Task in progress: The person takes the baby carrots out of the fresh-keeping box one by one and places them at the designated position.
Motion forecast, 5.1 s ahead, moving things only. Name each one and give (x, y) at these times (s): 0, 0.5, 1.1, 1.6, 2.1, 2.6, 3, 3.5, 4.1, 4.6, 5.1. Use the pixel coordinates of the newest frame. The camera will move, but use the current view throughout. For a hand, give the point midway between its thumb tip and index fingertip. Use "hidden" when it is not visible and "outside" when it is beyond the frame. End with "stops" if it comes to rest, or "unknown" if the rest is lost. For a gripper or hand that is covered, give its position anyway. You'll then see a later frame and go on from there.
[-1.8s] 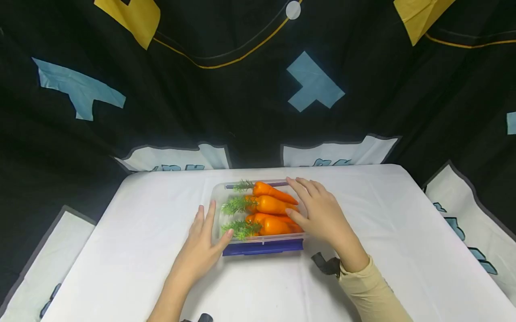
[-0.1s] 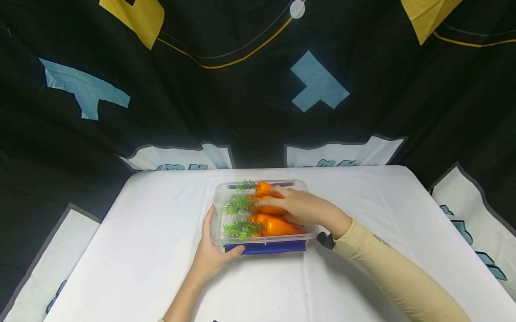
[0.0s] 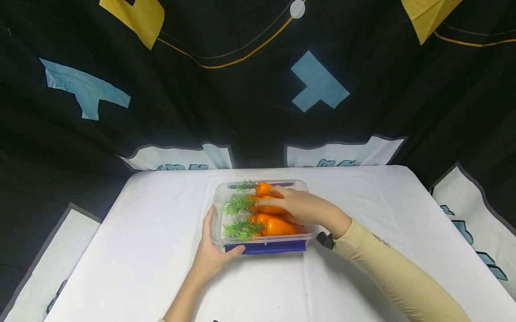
orange toy carrot with green leaves: (272, 207) (273, 205) (273, 203) (280, 197) (288, 192) (300, 181) (326, 180) (331, 197) (328, 199) (326, 199) (327, 203)
right hand: (261, 210) (262, 207) (263, 206) (266, 198) (272, 191) (286, 179) (311, 174) (316, 190) (313, 190) stops

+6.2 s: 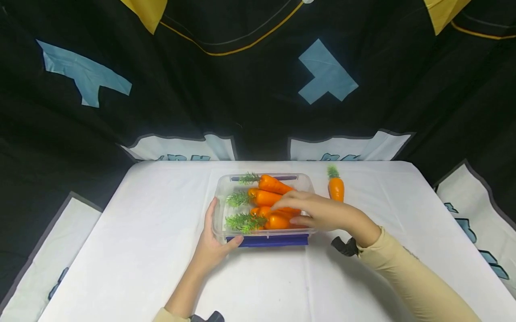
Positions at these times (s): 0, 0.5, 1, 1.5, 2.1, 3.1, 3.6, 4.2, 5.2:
orange toy carrot with green leaves: (281, 221) (280, 221) (277, 221) (272, 218) (284, 203) (314, 180) (353, 185) (354, 197) (352, 198)
right hand: (274, 218) (269, 222) (266, 223) (260, 220) (268, 201) (299, 174) (337, 179) (342, 189) (337, 188)

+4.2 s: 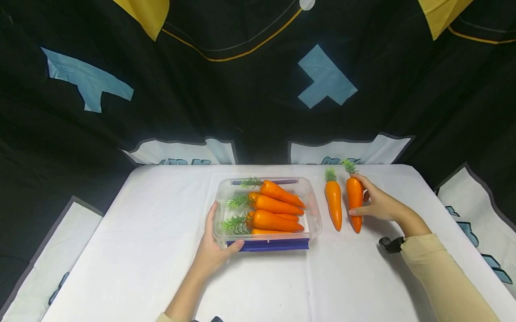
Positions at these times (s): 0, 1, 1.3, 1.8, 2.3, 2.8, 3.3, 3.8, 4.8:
orange toy carrot with green leaves: (272, 221) (272, 221) (272, 221) (272, 221) (272, 221) (272, 221) (266, 218) (268, 220) (276, 210)
right hand: (342, 192) (338, 191) (337, 192) (328, 184) (280, 205) (263, 222) (260, 221) (260, 222) (266, 215)

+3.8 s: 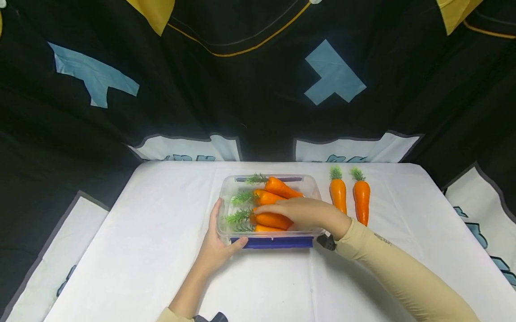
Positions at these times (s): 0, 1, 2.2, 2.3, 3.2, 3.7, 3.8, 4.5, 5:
orange toy carrot with green leaves: (274, 219) (280, 209) (287, 196) (289, 195) (333, 175) (379, 190) (382, 194) (388, 200) (384, 201)
right hand: (265, 220) (270, 213) (273, 193) (273, 192) (320, 172) (364, 184) (368, 187) (372, 190) (368, 191)

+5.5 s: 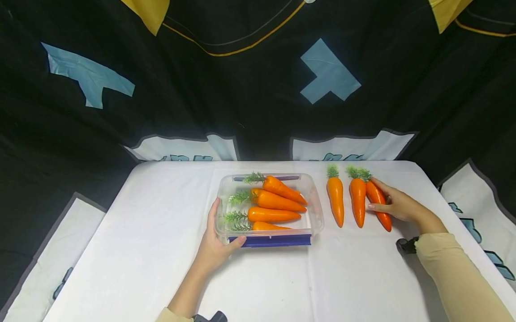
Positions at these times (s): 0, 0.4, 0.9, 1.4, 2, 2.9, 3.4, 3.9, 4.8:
orange toy carrot with green leaves: (281, 189) (281, 189) (281, 189) (281, 189) (276, 186) (282, 184) (295, 175) (345, 184) (378, 195)
right hand: (360, 192) (362, 181) (317, 174) (277, 190) (269, 196) (270, 192) (285, 178) (337, 185) (365, 192)

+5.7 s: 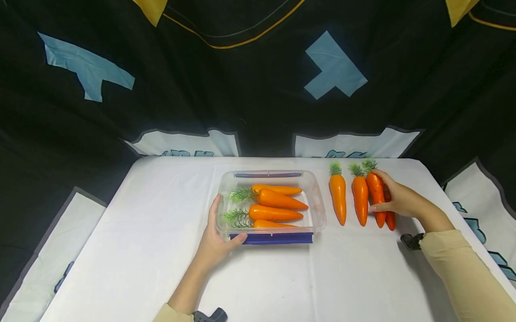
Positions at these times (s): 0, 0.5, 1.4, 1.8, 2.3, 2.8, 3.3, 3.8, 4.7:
right hand: (361, 188) (356, 189) (342, 174) (301, 174) (270, 201) (263, 201) (265, 199) (265, 199) (266, 192)

